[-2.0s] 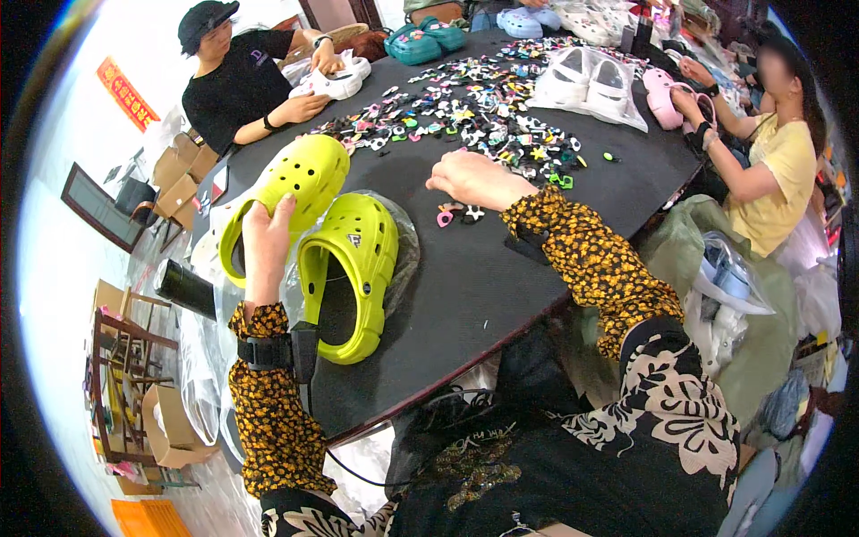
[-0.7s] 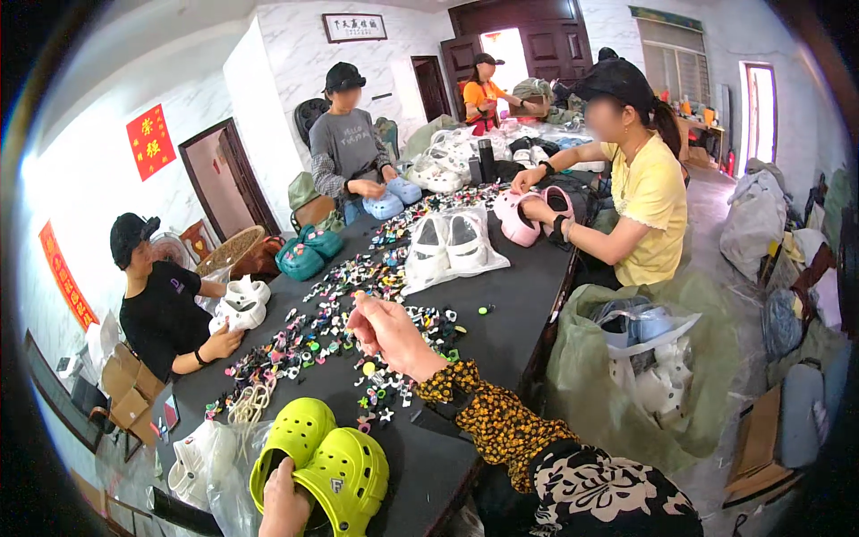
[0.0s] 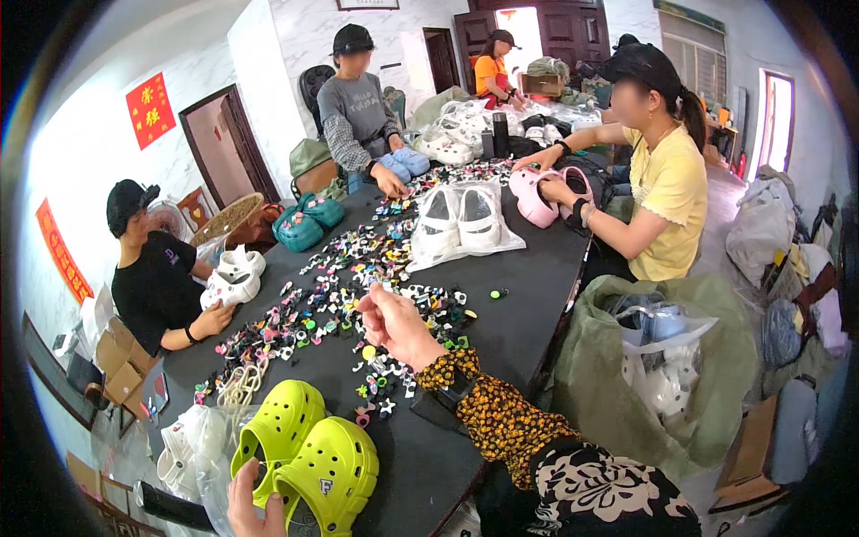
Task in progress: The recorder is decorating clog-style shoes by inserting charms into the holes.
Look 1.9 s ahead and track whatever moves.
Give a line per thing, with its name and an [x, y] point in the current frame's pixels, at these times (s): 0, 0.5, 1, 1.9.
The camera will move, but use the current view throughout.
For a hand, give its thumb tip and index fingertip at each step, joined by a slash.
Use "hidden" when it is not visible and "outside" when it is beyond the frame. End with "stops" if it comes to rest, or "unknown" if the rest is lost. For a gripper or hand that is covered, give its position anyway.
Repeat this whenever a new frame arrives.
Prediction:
lime green clog without letter charm: [277, 432] [259, 448] stops
left hand: [271, 494]/[248, 460] outside outside [391, 529]/[414, 497]
right hand: [375, 283]/[363, 309] [383, 288]/[375, 308] [387, 290]/[378, 312] [386, 292]/[380, 317]

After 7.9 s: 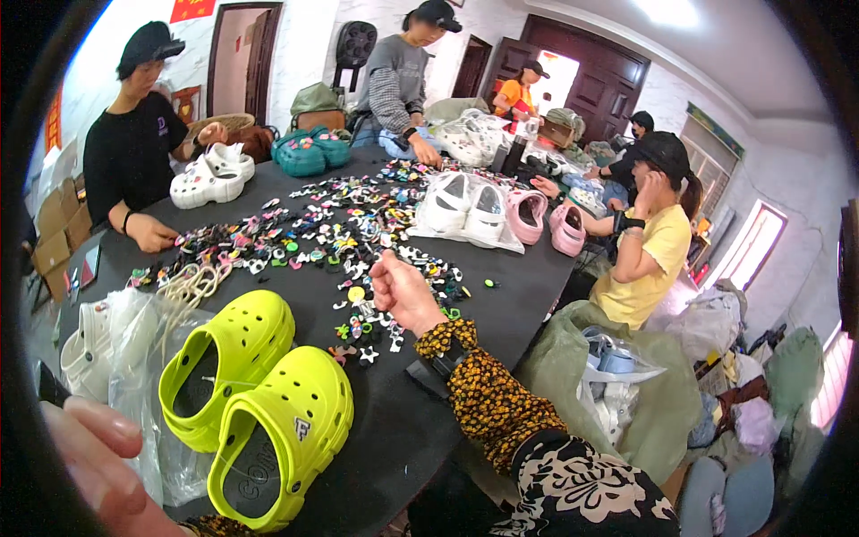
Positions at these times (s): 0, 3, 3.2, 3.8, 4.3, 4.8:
green charm with black back: [342, 330] [342, 330] [342, 330] [349, 287] [377, 254] [355, 290]
right hand: [386, 250]/[374, 274] [350, 309]/[344, 303] [345, 323]/[337, 316] [352, 290]/[343, 280] [383, 260]/[368, 249] [359, 290]/[353, 281]

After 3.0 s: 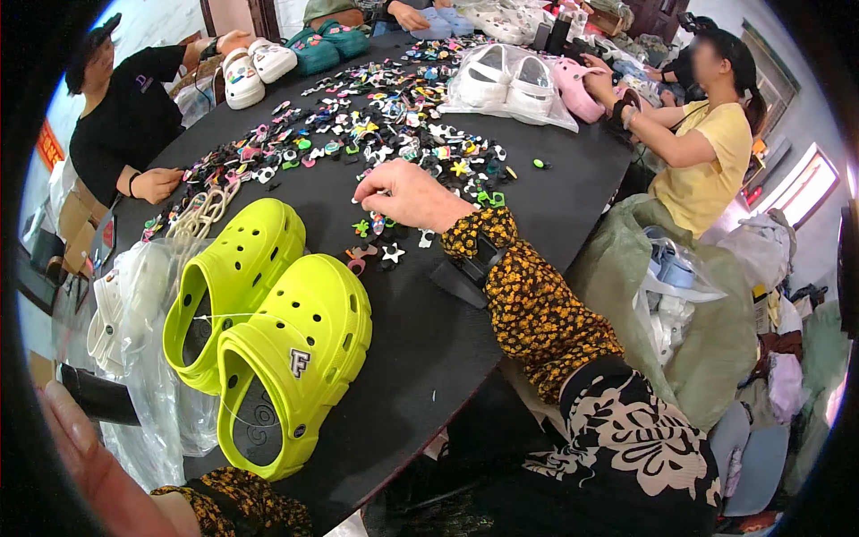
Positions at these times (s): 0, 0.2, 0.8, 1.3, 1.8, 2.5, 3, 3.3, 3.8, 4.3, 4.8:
lime green clog without letter charm: [232, 285] [232, 285] [232, 285] [232, 285] [232, 285] [233, 274] [238, 267] [238, 267] [243, 244] [264, 217] [264, 219]
green charm with black back: [361, 228] [361, 228] [357, 178] [385, 133] [369, 181] hidden hidden hidden hidden hidden hidden
blue and red charm: [377, 224] [377, 224] [377, 224] [377, 224] [377, 224] [377, 224] [371, 228] [357, 196] [337, 191] [362, 152] [347, 170]
right hand: [367, 204]/[361, 198] [364, 221]/[354, 214] [362, 181]/[353, 171] [395, 140]/[376, 130] [375, 181]/[368, 171] [377, 183]/[368, 181] [379, 229]/[370, 222] [360, 192]/[350, 189] [347, 176]/[337, 179] [364, 166]/[361, 139] [354, 179]/[343, 161]

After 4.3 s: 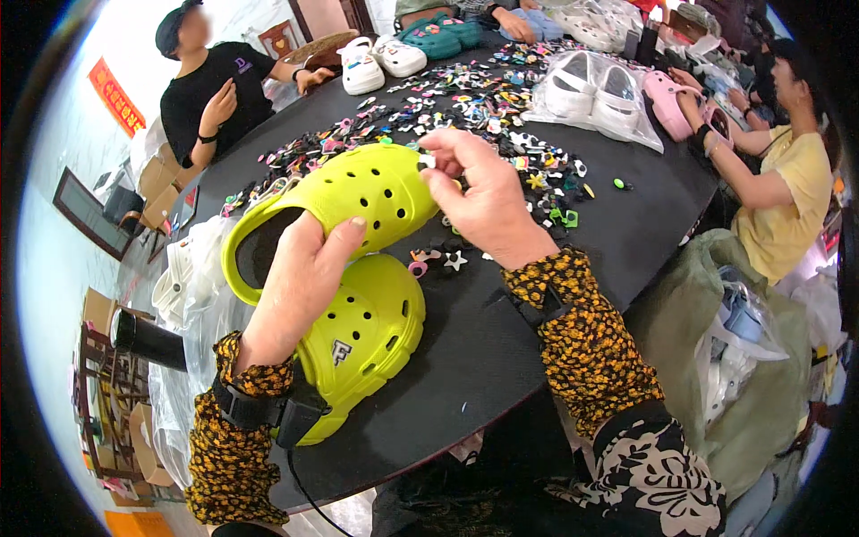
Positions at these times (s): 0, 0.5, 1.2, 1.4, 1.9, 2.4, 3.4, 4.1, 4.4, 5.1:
lime green clog without letter charm: [333, 212] [332, 215] [330, 218] [328, 218] [327, 219] [324, 218] [311, 231] [331, 220] [323, 221] [318, 226]
blue and red charm: [427, 161] [412, 178] [399, 184] [394, 185] [390, 187] [380, 185] [363, 205] [386, 188] [387, 183] [376, 196]
left hand: [356, 220]/[357, 214] [357, 233]/[366, 217] [379, 262]/[380, 231] [378, 264]/[380, 233] [376, 264]/[377, 239] [367, 258]/[374, 227] [363, 261]/[335, 277] [350, 229]/[362, 222] [353, 236]/[363, 224] [360, 245]/[371, 232]
right hand: [432, 173]/[429, 147] [422, 185]/[410, 167] [417, 190]/[414, 176] [414, 190]/[411, 178] [415, 192]/[407, 180] [416, 197]/[394, 185] [400, 213]/[377, 204] [403, 195]/[402, 184] [404, 185]/[408, 180] [413, 200]/[408, 193]

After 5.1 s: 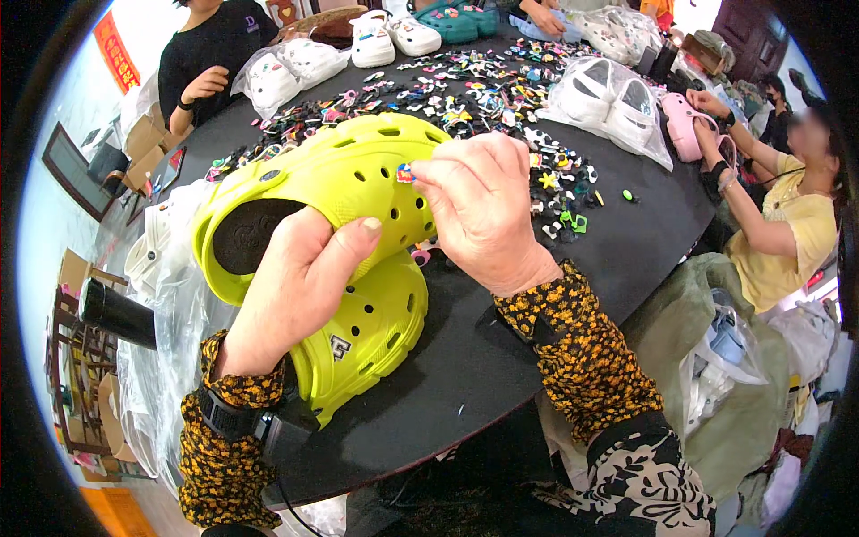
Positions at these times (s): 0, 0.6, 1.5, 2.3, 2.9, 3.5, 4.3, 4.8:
lime green clog without letter charm: [319, 201] [307, 207] [334, 194] [307, 171] [315, 181] [313, 183] [294, 187] [300, 190]
blue and red charm: [405, 173] [381, 176] [377, 151] [294, 111] [306, 119] [311, 123] [304, 124] [312, 126]
red and gray striped charm: [441, 246] [441, 246] [441, 246] [434, 240] [427, 200] [430, 166] [336, 178] [343, 182]
left hand: [369, 228]/[380, 214] [352, 225]/[367, 214] [318, 199]/[339, 181] [263, 184]/[281, 168] [265, 182]/[286, 168] [264, 186]/[282, 175] [273, 173]/[289, 169] [277, 174]/[301, 163]
right hand: [430, 185]/[428, 176] [419, 212]/[393, 180] [458, 156]/[440, 135] [433, 227]/[430, 217] [435, 205]/[424, 191] [442, 169]/[435, 148] [342, 192]/[334, 165] [349, 188]/[356, 176]

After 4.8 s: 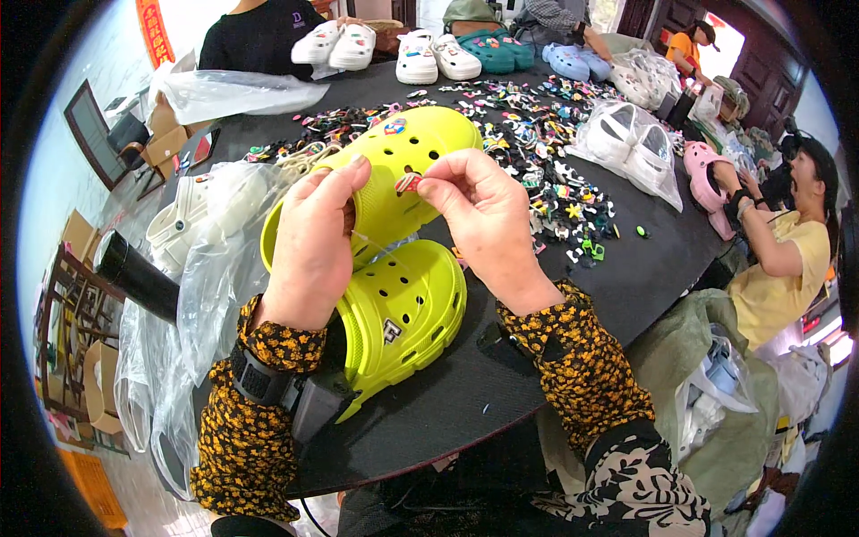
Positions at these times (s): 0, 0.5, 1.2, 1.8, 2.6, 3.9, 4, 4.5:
blue and red charm: [395, 126] [398, 126] [401, 126] [401, 129] [396, 128] [392, 125] [379, 124] [372, 122]
red and gray striped charm: [409, 183] [410, 190] [410, 193] [405, 197] [411, 179] [407, 176] [396, 172] [388, 170]
left hand: [357, 162]/[377, 158] [358, 162]/[372, 164] [365, 159]/[379, 160] [367, 157]/[382, 166] [365, 160]/[380, 170] [373, 177]/[386, 176] [361, 171]/[375, 171] [359, 163]/[373, 160]
right hand: [420, 188]/[427, 178] [412, 203]/[414, 183] [427, 199]/[420, 182] [425, 201]/[424, 191] [424, 211]/[418, 192] [429, 211]/[415, 184] [429, 217]/[403, 182] [426, 227]/[390, 185]

